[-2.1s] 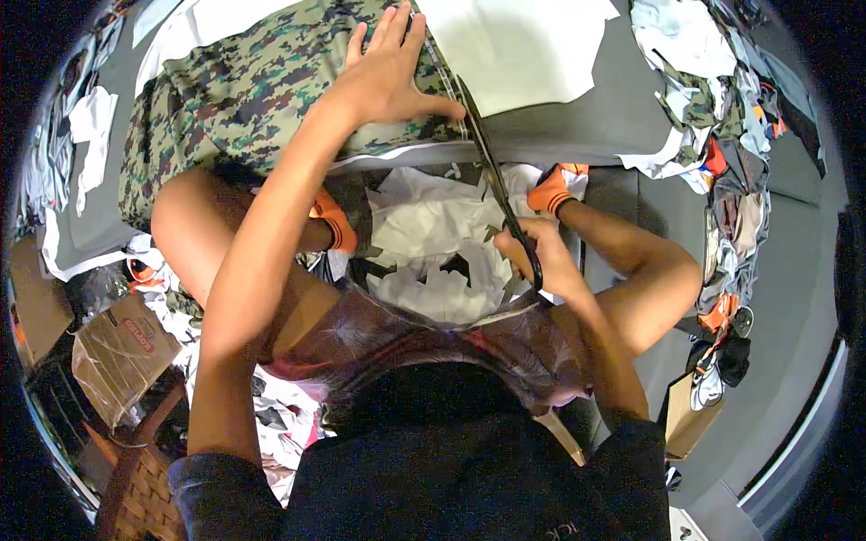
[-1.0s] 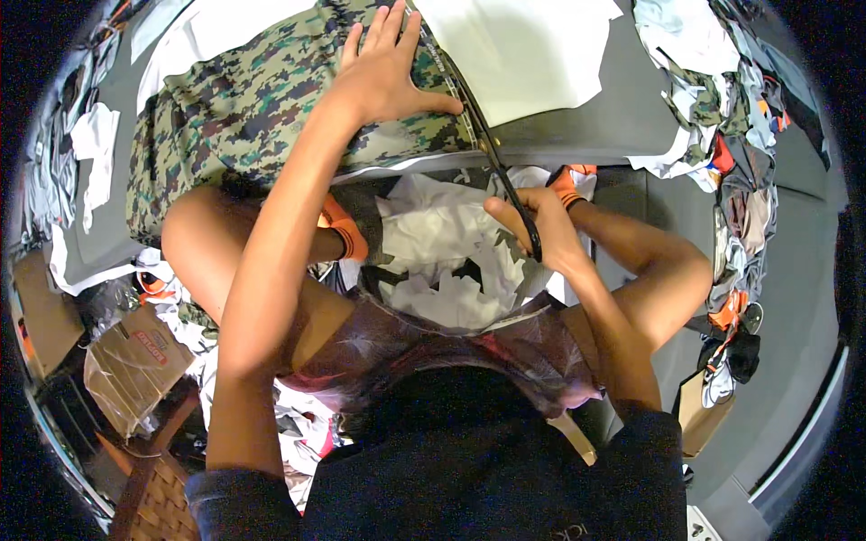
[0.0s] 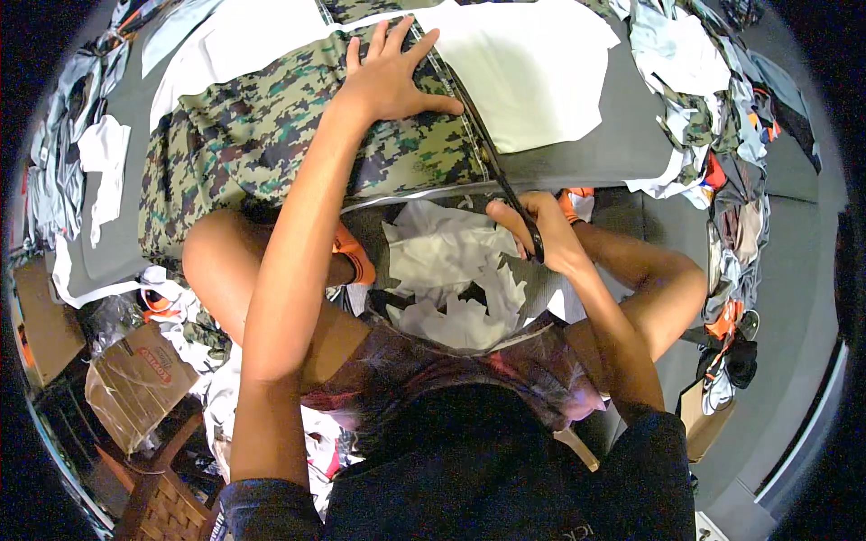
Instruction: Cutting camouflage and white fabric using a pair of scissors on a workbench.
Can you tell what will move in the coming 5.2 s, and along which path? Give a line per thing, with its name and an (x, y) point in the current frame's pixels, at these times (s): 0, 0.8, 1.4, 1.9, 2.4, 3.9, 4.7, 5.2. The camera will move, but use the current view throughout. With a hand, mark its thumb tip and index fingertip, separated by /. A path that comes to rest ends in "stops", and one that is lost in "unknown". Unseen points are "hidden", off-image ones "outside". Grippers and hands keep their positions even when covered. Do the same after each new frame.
large black scissors: (495, 165) (493, 165) (487, 141) (486, 146) (485, 139) (475, 112) (472, 107) (467, 99)
left hand: (453, 111)/(434, 30) (452, 106)/(425, 25) (444, 95)/(409, 19) unknown
right hand: (490, 211)/(520, 244) (489, 213)/(517, 243) (486, 179)/(512, 221) (484, 179)/(513, 222) (485, 177)/(515, 221) (475, 132)/(511, 182) (476, 123)/(511, 175) (468, 109)/(499, 164)

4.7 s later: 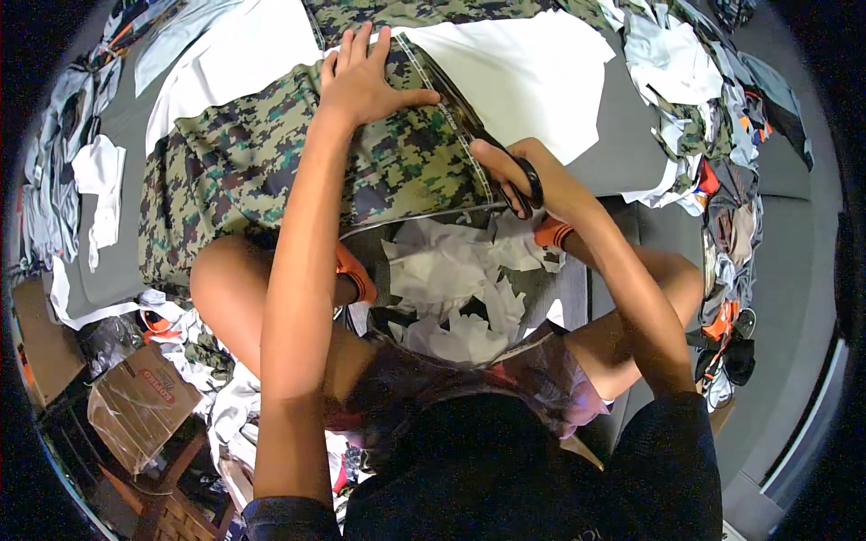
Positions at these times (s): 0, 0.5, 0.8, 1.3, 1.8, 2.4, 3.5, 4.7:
large black scissors: (476, 130) (471, 122) (472, 124) (475, 128) (462, 112) (458, 113) (587, 55) (580, 29)

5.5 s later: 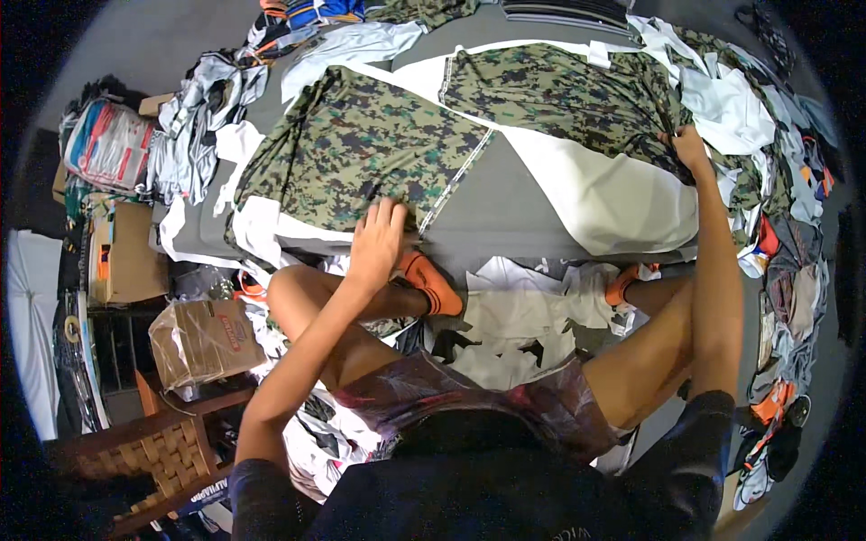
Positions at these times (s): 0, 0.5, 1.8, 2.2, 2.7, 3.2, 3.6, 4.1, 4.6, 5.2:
large black scissors: (670, 115) (659, 109) (557, 26) (581, 110) (578, 167) (583, 175) stops
camouflage and white fabric sheet: (467, 142) (463, 154) (471, 151) (458, 128) (464, 123) (477, 127) (476, 131) stops
left hand: (405, 239)/(398, 223) (425, 308)/(437, 299) (247, 122)/(255, 119) (413, 216)/(402, 197) (437, 159)/(417, 153) (467, 148)/(468, 120) (478, 153)/(472, 123) stops
right hand: (657, 133)/(671, 146) (651, 126)/(667, 136) (575, 36)/(571, 29) (604, 137)/(612, 164) (599, 191)/(628, 202) (610, 201)/(633, 186) (618, 195)/(636, 170) (616, 193)/(637, 176) (619, 199)/(638, 172) (610, 197)/(637, 188)

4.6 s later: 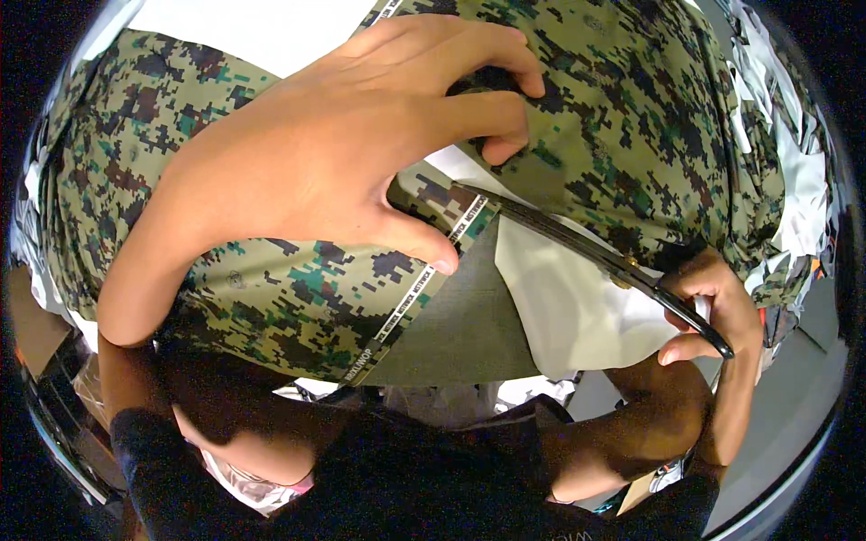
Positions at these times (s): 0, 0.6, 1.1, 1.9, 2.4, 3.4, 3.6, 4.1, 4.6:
large black scissors: (621, 268) (618, 275) (617, 276) (590, 274) (590, 275) (590, 277) (580, 265) (598, 258) (577, 258)
camouflage and white fabric sheet: (451, 189) (439, 191) (440, 189) (430, 191) (436, 193) (432, 194) (428, 190) (400, 206) (404, 159)
left hand: (457, 266)/(454, 147) (455, 265)/(452, 145) (457, 265)/(451, 145) (425, 239)/(430, 126) (430, 231)/(446, 123) (420, 220)/(444, 123) (420, 192)/(442, 109) (340, 192)/(353, 142) (376, 158)/(409, 66)
right hand: (656, 366)/(697, 326) (648, 370)/(681, 337) (644, 372)/(678, 338) (619, 397)/(655, 361) unknown

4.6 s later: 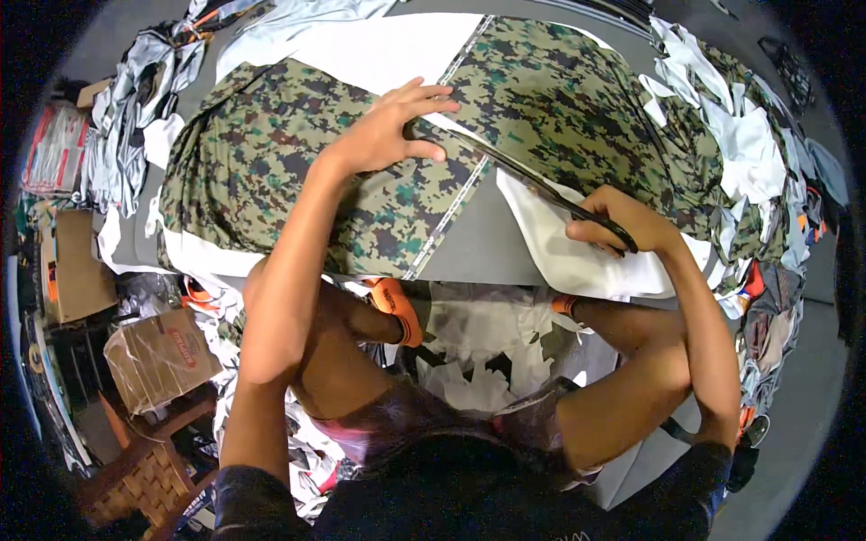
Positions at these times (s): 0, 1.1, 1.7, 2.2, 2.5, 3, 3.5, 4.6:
large black scissors: (547, 189) (541, 187) (535, 180) (526, 174) (525, 173) (525, 175) (523, 175) (513, 167)
right hand: (568, 233)/(604, 251) (569, 239)/(601, 252) (570, 230)/(605, 246) (549, 225)/(590, 239) (548, 221)/(589, 238) (549, 223)/(589, 239) (549, 225)/(591, 241) (537, 211)/(580, 230)

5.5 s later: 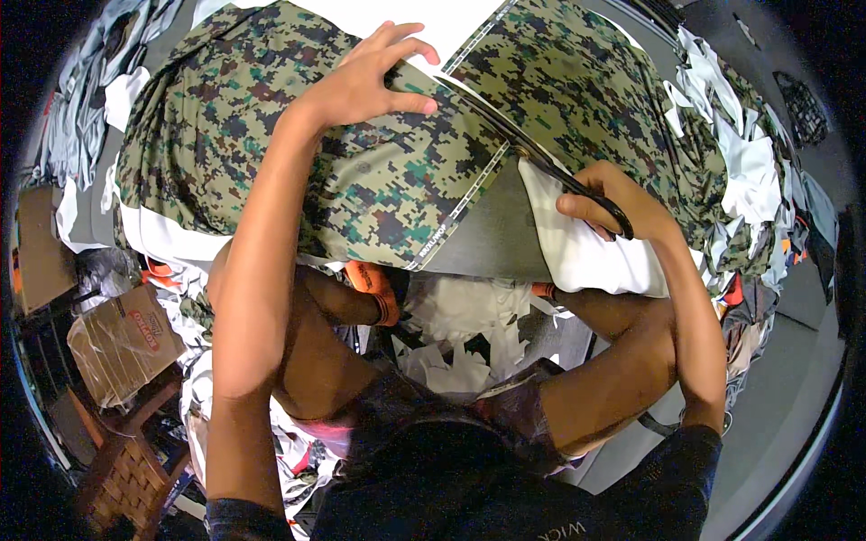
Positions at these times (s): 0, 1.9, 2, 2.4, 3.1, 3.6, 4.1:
large black scissors: (536, 153) (536, 152) (538, 153) (536, 159) (635, 203) (682, 258) (551, 317)
camouflage and white fabric sheet: (463, 135) (461, 132) (463, 132) (458, 127) (464, 134) (491, 202) (495, 205)
left hand: (428, 102)/(430, 61) (423, 101)/(429, 62) (424, 101)/(430, 62) (416, 108)/(415, 65) (374, 258)/(370, 249) (486, 329)/(480, 327) (506, 272)/(531, 269)
right hand: (559, 209)/(594, 228) (555, 204)/(596, 230) (555, 205)/(597, 230) (557, 218)/(594, 228) (628, 229)/(641, 228) (657, 262)/(640, 276) (530, 358)/(516, 380)

